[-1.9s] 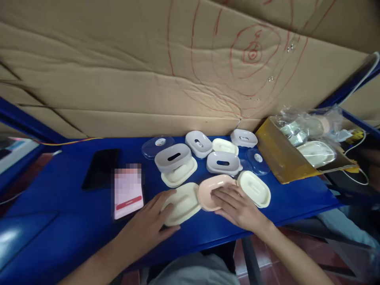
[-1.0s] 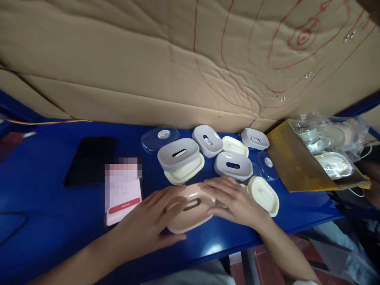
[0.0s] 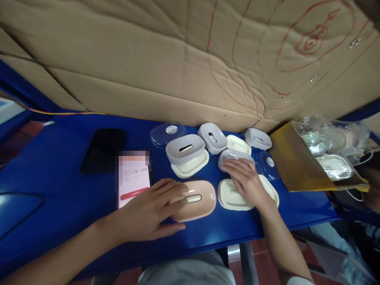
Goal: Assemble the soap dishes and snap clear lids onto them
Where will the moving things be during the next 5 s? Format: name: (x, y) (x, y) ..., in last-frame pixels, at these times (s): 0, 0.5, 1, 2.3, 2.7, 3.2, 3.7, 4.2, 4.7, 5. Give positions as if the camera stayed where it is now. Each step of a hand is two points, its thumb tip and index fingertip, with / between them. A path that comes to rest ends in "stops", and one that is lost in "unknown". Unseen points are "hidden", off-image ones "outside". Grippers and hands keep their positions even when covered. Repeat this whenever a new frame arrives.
cream soap dish base: (269, 191) (269, 191) (269, 191) (242, 158) (254, 162) stops
clear lid with sticker: hidden hidden hidden hidden (260, 190) (256, 190) (214, 196) (197, 202) stops
left hand: (185, 220)/(192, 203) (183, 220)/(192, 200) (182, 218)/(196, 196) (182, 211)/(196, 198) (183, 210)/(197, 196) (183, 211)/(198, 200) (184, 213)/(196, 185) (183, 216)/(196, 196) (186, 217)/(200, 190) (187, 219)/(200, 191)
right hand: (233, 174)/(221, 167) (204, 169)/(201, 168) (231, 156)/(226, 148) (261, 173)/(259, 159) (262, 205)/(267, 189) (254, 201)/(260, 191) (221, 216)/(216, 195) (206, 228)/(201, 203) (207, 223)/(203, 201) (208, 224)/(205, 200)

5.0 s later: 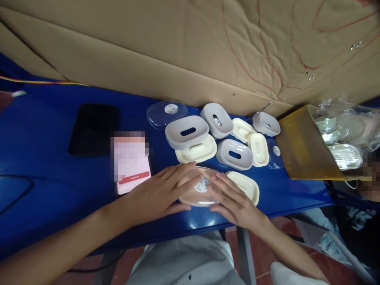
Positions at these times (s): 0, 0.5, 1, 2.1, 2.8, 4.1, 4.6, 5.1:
pink soap dish tray: (199, 187) (202, 187) (201, 188) (185, 164) stops
grey soap dish tray: (235, 154) (235, 154) (235, 154) (233, 153) (217, 192) (213, 192) (219, 194) (219, 191)
cream soap dish base: (244, 187) (244, 187) (244, 187) (227, 201) (222, 203) hidden hidden hidden
clear lid with sticker: (201, 186) (203, 185) (202, 188) (185, 161) stops
clear lid with sticker: (275, 154) (275, 154) (275, 154) (275, 154) (275, 154) (278, 174) (224, 199) (223, 190)
left hand: (190, 203)/(204, 177) (189, 202)/(205, 176) (188, 206)/(204, 178) (189, 209)/(200, 208) (206, 213)/(214, 209) (201, 209)/(211, 206) (195, 199)/(209, 196) (196, 197)/(209, 191)
right hand: (211, 208)/(210, 187) (216, 206)/(213, 188) (212, 209)/(207, 191) (243, 169)/(235, 162) (233, 212)/(223, 206) (272, 180)/(283, 169) (233, 220)/(222, 203) (225, 211)/(222, 189)

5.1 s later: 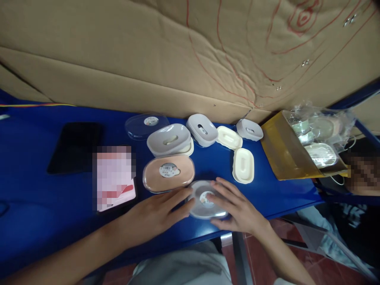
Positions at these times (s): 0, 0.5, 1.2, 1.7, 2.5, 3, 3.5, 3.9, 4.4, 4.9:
pink soap dish tray: (169, 174) (169, 174) (169, 173) (177, 172) (188, 168) (216, 163) (241, 147) stops
grey soap dish tray: (207, 199) (214, 194) (213, 199) (214, 194) (217, 190) (203, 188) (208, 175) (219, 156) (222, 160) (222, 160)
grey soap dish tray: (169, 139) (169, 139) (169, 139) (169, 139) (169, 139) (169, 139) (173, 140) (179, 155) (180, 161) (168, 185)
cream soap dish base: (188, 149) (188, 149) (188, 149) (188, 149) (188, 149) (188, 149) (184, 149) (186, 164) hidden hidden
clear lid with sticker: (169, 171) (169, 171) (169, 170) (177, 170) (188, 166) (216, 161) (242, 144) stops
clear lid with sticker: (208, 198) (214, 193) (214, 198) (215, 193) (219, 189) (206, 187) (210, 173) (220, 155) (223, 158) (223, 158)
left hand: (181, 207)/(194, 200) (176, 208)/(197, 206) (174, 195)/(182, 192) (176, 185)/(182, 176) (181, 183)/(193, 173) (193, 167)/(215, 160) (168, 159)/(173, 147) (169, 170)/(176, 165) (169, 178)/(172, 165) (152, 137)/(146, 119)
right hand: (212, 220)/(207, 197) (217, 221)/(216, 193) (218, 220)/(216, 200) (220, 214)/(213, 204) (221, 210)/(218, 196) (209, 210)/(205, 194) (209, 192)/(210, 177) (218, 170)/(216, 155) (195, 174)/(187, 162) (184, 194)/(177, 180)

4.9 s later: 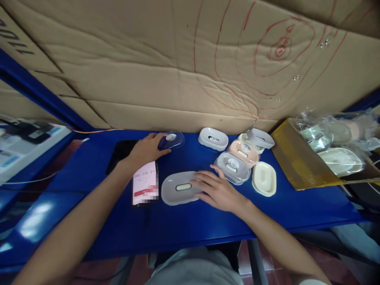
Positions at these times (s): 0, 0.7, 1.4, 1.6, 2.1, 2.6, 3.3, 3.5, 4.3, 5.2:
grey soap dish tray: (182, 188) (181, 188) (188, 180) (188, 180) (187, 158) (178, 146) stops
grey soap dish tray: (213, 139) (213, 139) (213, 139) (213, 139) (213, 139) (213, 139) (212, 137) (220, 139) (191, 184) (194, 185)
cream soap dish base: (264, 179) (264, 179) (264, 179) (264, 179) (264, 179) (236, 212) (191, 186) (191, 185) (187, 197) hidden
clear lid with sticker: (169, 141) (183, 185) (189, 178) (188, 178) (188, 155) (179, 144) stops
left hand: (171, 149)/(167, 135) (177, 206)/(178, 183) (181, 193)/(184, 174) (182, 194)/(184, 173) (182, 168)/(183, 152) (201, 216)/(214, 204) (184, 201)/(193, 188) (181, 200)/(195, 182) (179, 198)/(188, 183) (186, 202)/(188, 197)
right hand: (195, 195)/(189, 183) (195, 202)/(186, 188) (198, 196)/(193, 181) (200, 196)/(194, 182) (233, 188)/(229, 174) (240, 235)/(241, 235) (217, 144)/(216, 144) (226, 149)/(223, 145) (197, 197)/(196, 194) (204, 166)/(200, 160)

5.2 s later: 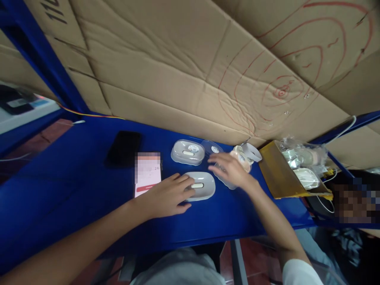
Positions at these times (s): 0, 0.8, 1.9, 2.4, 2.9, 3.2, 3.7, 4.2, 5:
grey soap dish tray: (198, 186) (198, 182) (192, 178) (187, 164) stops
grey soap dish tray: (252, 152) (252, 152) (252, 152) (252, 152) (252, 156) (242, 179) (213, 195) (211, 213) (212, 210)
cream soap dish base: (242, 151) (242, 151) (242, 151) (242, 151) (242, 151) (242, 151) (243, 155) (248, 183) (249, 196)
clear lid with sticker: (213, 150) (200, 181) (194, 176) (188, 162) stops
left hand: (188, 202)/(191, 197) (184, 195)/(192, 166) (187, 189)/(193, 169) (184, 173)/(190, 160) (189, 179)/(196, 172) (196, 202)/(208, 190) (197, 204)/(205, 193) (193, 221)/(205, 210) (194, 219)/(205, 207)
right hand: (209, 170)/(205, 163) (206, 197)/(201, 173) (195, 198)/(195, 171) (247, 162)/(243, 157) (252, 161)/(252, 157) (241, 194)/(239, 181) (249, 158)/(252, 151) (255, 188)/(255, 179) (247, 217)/(245, 204)

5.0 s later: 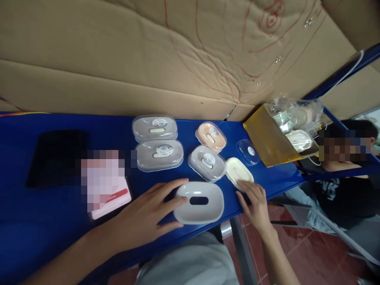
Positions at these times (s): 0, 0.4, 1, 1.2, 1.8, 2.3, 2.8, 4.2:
grey soap dish tray: (198, 203) (205, 208) (198, 206) (197, 206) (193, 201) (190, 204) (188, 203) (194, 185)
cream soap dish base: (240, 174) (208, 214) (198, 205) (197, 204) (193, 200) (189, 203) (185, 203) (192, 186)
clear lid with sticker: (248, 151) (248, 151) (248, 151) (248, 151) (244, 181) (195, 207) (188, 204) (195, 183)
left hand: (179, 217)/(189, 201) (184, 224)/(191, 206) (178, 223)/(185, 208) (178, 220)/(185, 208) (175, 218)/(188, 188) (176, 217)/(188, 179) (176, 216)/(188, 181) (168, 189)/(176, 172)
right hand: (239, 195)/(236, 184) (221, 226)/(212, 229) (215, 222)/(211, 205) (240, 177)/(248, 162) (242, 191)/(250, 174) (205, 223)/(200, 204) (199, 222)/(195, 199) (202, 199)/(200, 181)

